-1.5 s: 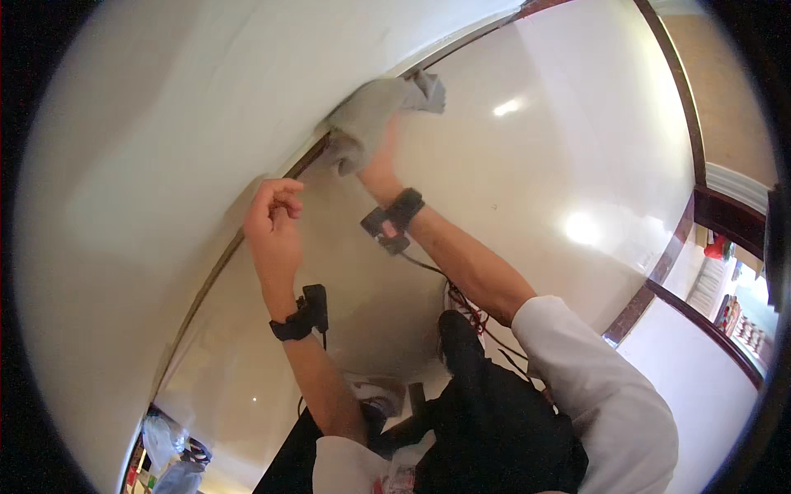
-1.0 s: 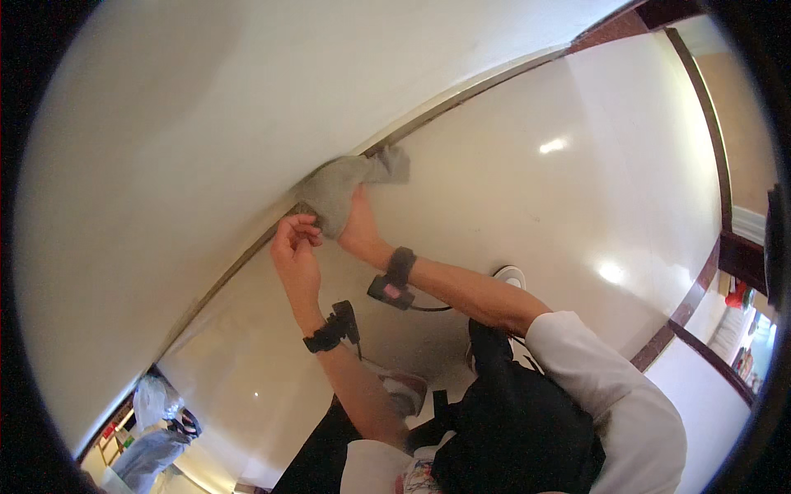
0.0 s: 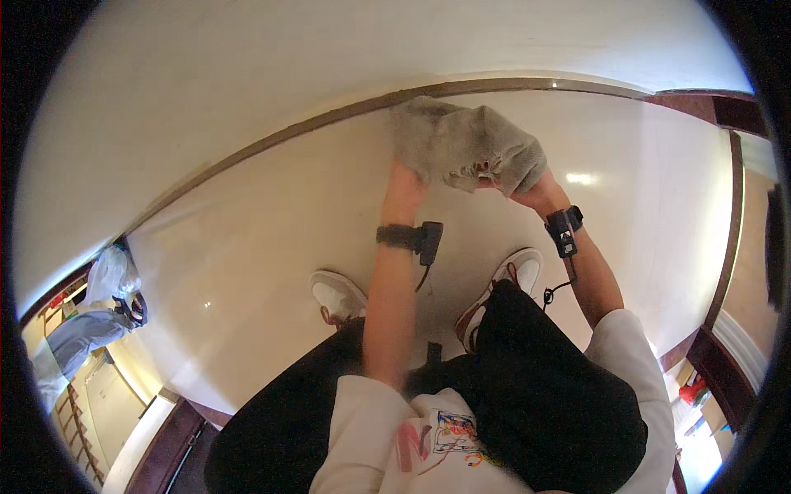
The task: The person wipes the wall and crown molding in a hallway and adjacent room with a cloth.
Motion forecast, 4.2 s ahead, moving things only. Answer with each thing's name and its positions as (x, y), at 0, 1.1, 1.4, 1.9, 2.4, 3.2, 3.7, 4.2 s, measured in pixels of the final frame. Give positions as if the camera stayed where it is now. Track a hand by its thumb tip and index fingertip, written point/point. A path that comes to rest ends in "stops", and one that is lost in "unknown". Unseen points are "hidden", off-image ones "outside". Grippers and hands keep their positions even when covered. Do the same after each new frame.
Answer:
grey cleaning cloth: (470, 146) (400, 108) (383, 134) (435, 109) (423, 107) (482, 83) (400, 112) (456, 92)
left hand: (432, 157)/(423, 138) (403, 112)/(360, 102) (360, 130)/(341, 130) (407, 100)/(390, 97) (388, 122)/(375, 109) (445, 100)/(431, 84) (337, 137)/(314, 121) (402, 118)/(383, 101)
right hand: (509, 144)/(484, 132) (470, 104)/(462, 97) (444, 107)/(438, 107) (496, 94)/(486, 92) (505, 104)/(495, 101) (558, 78)/(552, 76) (460, 83)/(450, 83) (508, 78)/(505, 82)

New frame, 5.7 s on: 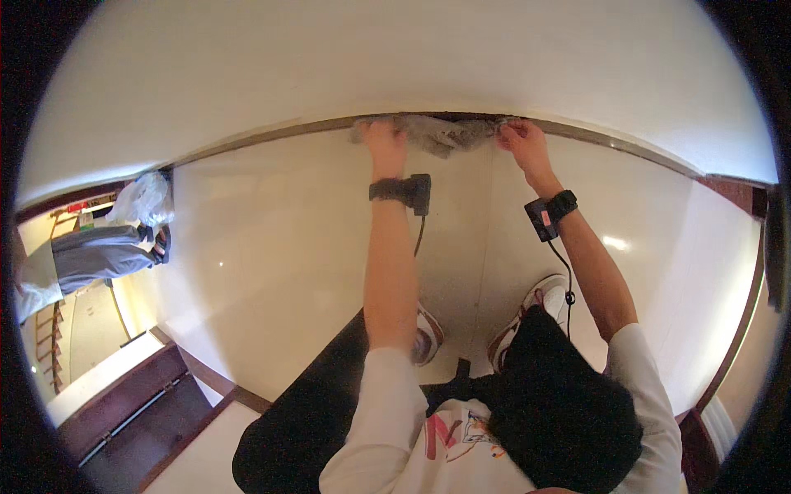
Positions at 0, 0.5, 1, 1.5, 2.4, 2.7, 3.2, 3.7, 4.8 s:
grey cleaning cloth: (435, 132) (440, 141) (536, 146) (608, 180) (692, 189) (728, 189) (692, 235) (664, 491) outside
left hand: (406, 134)/(396, 128) (408, 135)/(387, 116) (525, 162)/(511, 135) (596, 193)/(611, 190) (526, 135)/(518, 128) (477, 143)/(489, 142) (292, 49)/(332, 72) outside unknown
right hand: (507, 123)/(503, 128) (504, 134)/(500, 131) (572, 161)/(571, 160) (619, 192)/(604, 175) (715, 197)/(704, 180) (747, 195)/(738, 172) (705, 257)/(710, 248) unknown

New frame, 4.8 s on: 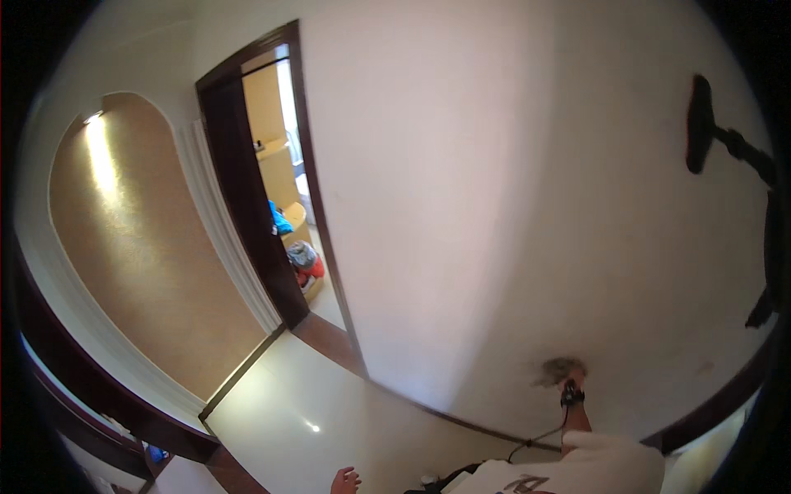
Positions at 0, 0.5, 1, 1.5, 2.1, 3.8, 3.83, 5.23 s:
grey cleaning cloth: (559, 370) (567, 331) (571, 298) (491, 285) (273, 401) (163, 164) (157, 163) (76, 236)
left hand: (352, 474)/(352, 466) (332, 444)/(337, 441) (311, 454)/(315, 452) (308, 466)/(308, 462) (274, 426)/(263, 418) (135, 279)/(131, 276) (134, 274)/(130, 272) (87, 279)/(81, 272)
right hand: (538, 406)/(541, 400) (552, 421)/(558, 411) (579, 287)/(585, 290) (504, 274)/(515, 270) (277, 391)/(271, 388) (156, 166)/(163, 159) (151, 166)/(157, 159) (78, 239)/(75, 226)

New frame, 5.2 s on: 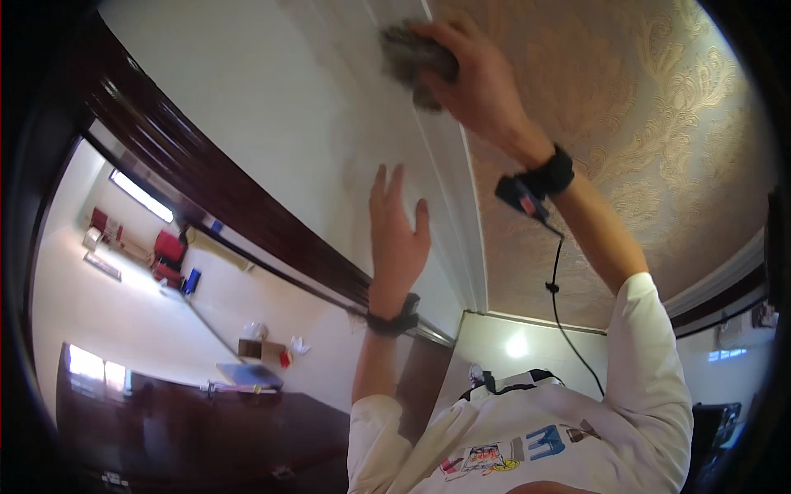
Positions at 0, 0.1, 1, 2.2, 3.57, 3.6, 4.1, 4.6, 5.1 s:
grey cleaning cloth: (415, 61) (386, 17) (407, 39) (439, 164) (480, 320) (484, 322) (469, 302) (486, 288) (478, 251)
left hand: (419, 201)/(403, 170) (434, 187)/(417, 153) (444, 191)/(419, 153) (441, 192)/(428, 161) (463, 312)/(473, 308) (469, 312)/(482, 310) (461, 291)/(464, 285) (444, 310)/(448, 296) (433, 309)/(436, 296)
right hand: (425, 76)/(418, 26) (407, 23)/outside (445, 81)/(416, 72) (472, 192)/(458, 184) (503, 304)/(491, 301) (502, 307)/(488, 305) (503, 305)/(495, 307) (480, 301)/(483, 290) (486, 252)/(482, 245)

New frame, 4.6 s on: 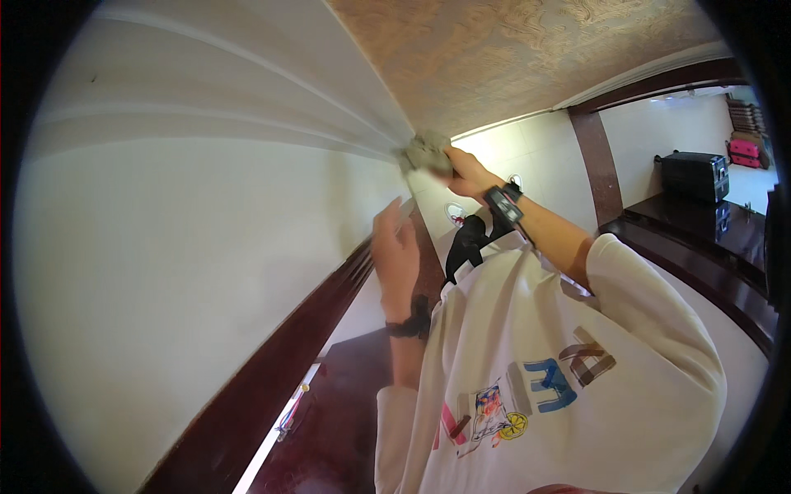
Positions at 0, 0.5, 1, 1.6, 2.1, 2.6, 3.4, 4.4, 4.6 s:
grey cleaning cloth: (428, 153) (389, 119) (380, 135) (409, 137) (401, 153) (395, 148) (394, 141) (409, 112) (404, 118)
left hand: (406, 220)/(398, 200) (392, 226)/(383, 208) (389, 203)/(381, 186) (403, 147)/(414, 142) (403, 152)/(397, 140) (386, 142)/(389, 131) (403, 136)/(404, 128) (391, 110)/(401, 97) (382, 117)/(388, 100)
right hand: (431, 172)/(425, 157) (399, 113)/(388, 109) (378, 127)/(375, 125) (417, 133)/(407, 124) (547, 129)/(535, 123) (566, 120)/(557, 113) (569, 118)/(560, 112) (579, 125)/(573, 119) (576, 123)/(569, 117)

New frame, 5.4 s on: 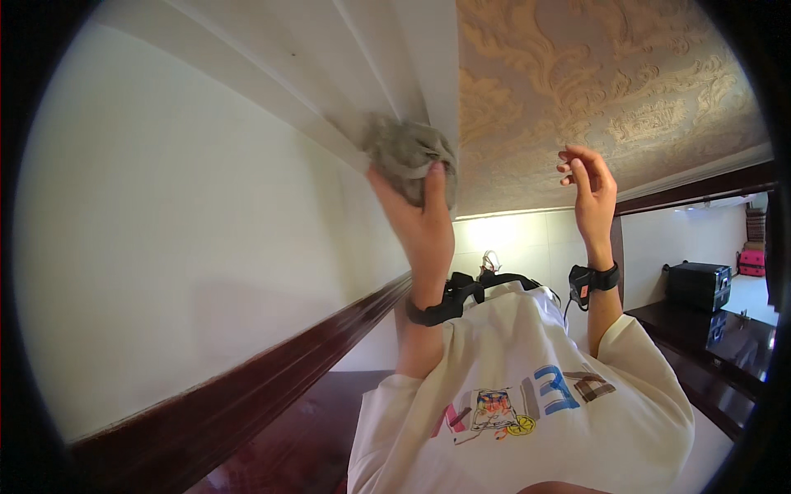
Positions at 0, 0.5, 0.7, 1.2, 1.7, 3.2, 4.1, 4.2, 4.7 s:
grey cleaning cloth: (410, 154) (377, 160) (360, 149) (149, 121) (319, 198) (336, 198) (317, 154) (266, 120) (329, 178)
left hand: (439, 160)/(398, 144) (416, 166)/(364, 158) (410, 155)/(344, 150) (183, 105)/(165, 129) (348, 197)/(323, 195) (373, 188)/(351, 200) (337, 149)/(294, 158) (285, 109)/(235, 128) (362, 167)/(337, 182)
right hand: (576, 161)/(568, 149) (566, 157)/(559, 146) (566, 157)/(558, 145) (549, 161)/(541, 148) (548, 166)/(540, 155) (544, 180)/(537, 168) (553, 190)/(547, 182) (549, 186)/(543, 177) (543, 184)/(534, 177)

